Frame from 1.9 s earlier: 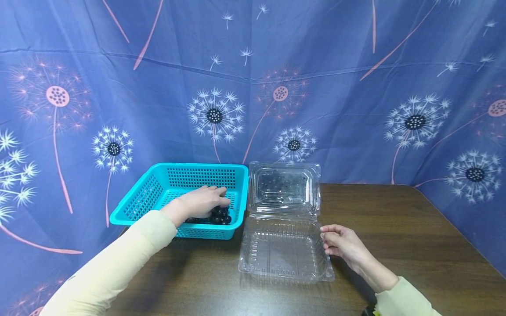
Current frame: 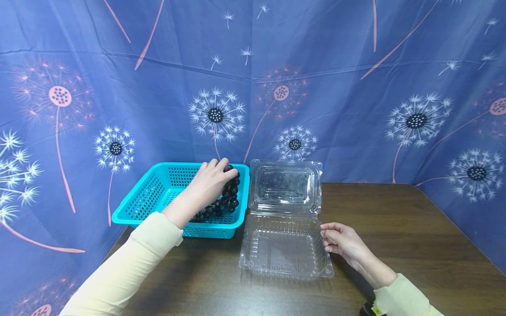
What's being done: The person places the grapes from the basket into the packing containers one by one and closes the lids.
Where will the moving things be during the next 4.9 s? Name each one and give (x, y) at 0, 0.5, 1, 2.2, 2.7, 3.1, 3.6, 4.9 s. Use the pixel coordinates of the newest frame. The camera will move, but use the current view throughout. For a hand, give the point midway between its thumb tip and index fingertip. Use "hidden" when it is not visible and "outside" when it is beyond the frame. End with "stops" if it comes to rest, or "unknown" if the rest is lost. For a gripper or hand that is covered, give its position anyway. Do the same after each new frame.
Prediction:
glossy black grape bunch: (230, 189) (242, 188) (256, 194) (289, 215) (298, 225) (298, 235) (294, 246) (294, 245)
left hand: (232, 178) (243, 176) (258, 182) (296, 202) (305, 212) (307, 221) (304, 234) (290, 230)

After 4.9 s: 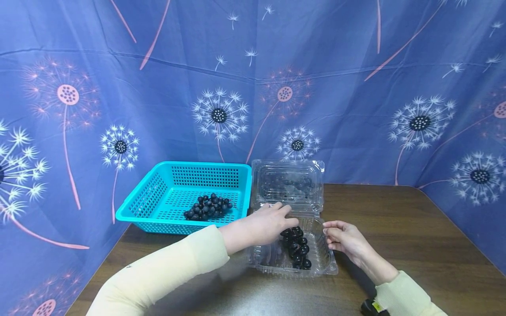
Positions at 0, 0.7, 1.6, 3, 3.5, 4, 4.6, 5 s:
left hand: (292, 230) (271, 219) (239, 206) (220, 209) stops

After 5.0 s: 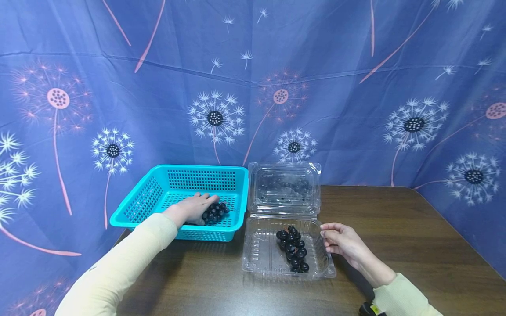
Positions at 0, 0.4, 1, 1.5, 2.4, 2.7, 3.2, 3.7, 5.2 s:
dusky blue-black grape bunch: (211, 212) (212, 212) (212, 212) (212, 212) (211, 211) (211, 210) (212, 206) (214, 201) (231, 188)
left hand: (217, 213) (217, 213) (217, 212) (217, 212) (218, 207) (219, 206) (220, 200) (222, 195) (234, 181)

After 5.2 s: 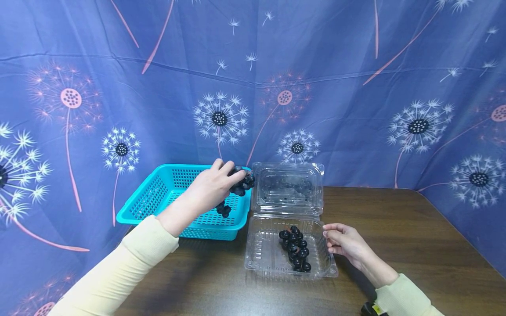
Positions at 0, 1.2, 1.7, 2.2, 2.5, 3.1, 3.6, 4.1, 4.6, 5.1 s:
dusky blue-black grape bunch: (235, 187) (269, 196) (280, 207) (283, 220) (283, 230) (281, 240) stops
left hand: (237, 180) (271, 194) (283, 205) (287, 218) (288, 223) (289, 231) (287, 234) (284, 235) (284, 236) (281, 240)

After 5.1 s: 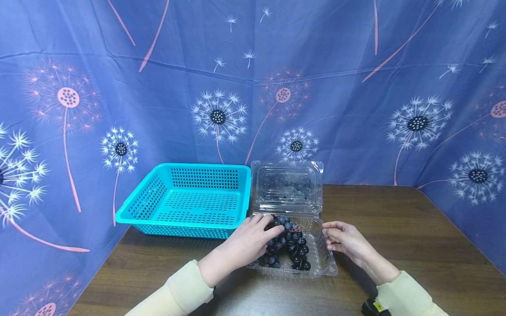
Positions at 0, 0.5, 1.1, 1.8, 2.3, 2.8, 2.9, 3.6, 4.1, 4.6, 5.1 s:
left hand: (281, 239) (276, 246) (266, 252) (255, 257) (249, 258) (250, 260) (250, 260) (252, 258) stops
right hand: (330, 231) (333, 223) (334, 202) (331, 179) (330, 169) (327, 166) (327, 166) (328, 166) (329, 167) (331, 169) (334, 172)

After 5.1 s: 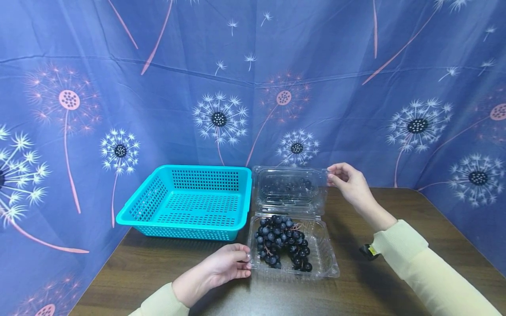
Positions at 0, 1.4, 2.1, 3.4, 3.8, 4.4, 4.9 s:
clear plastic clamshell container: (290, 224) (292, 228) (293, 232) (292, 238) stops
left hand: (255, 258) (255, 259) (255, 259) (255, 253) (256, 254) (254, 247) (251, 242)
right hand: (334, 173) (343, 191) (346, 204) (347, 236) (345, 241) (343, 248) (339, 252)

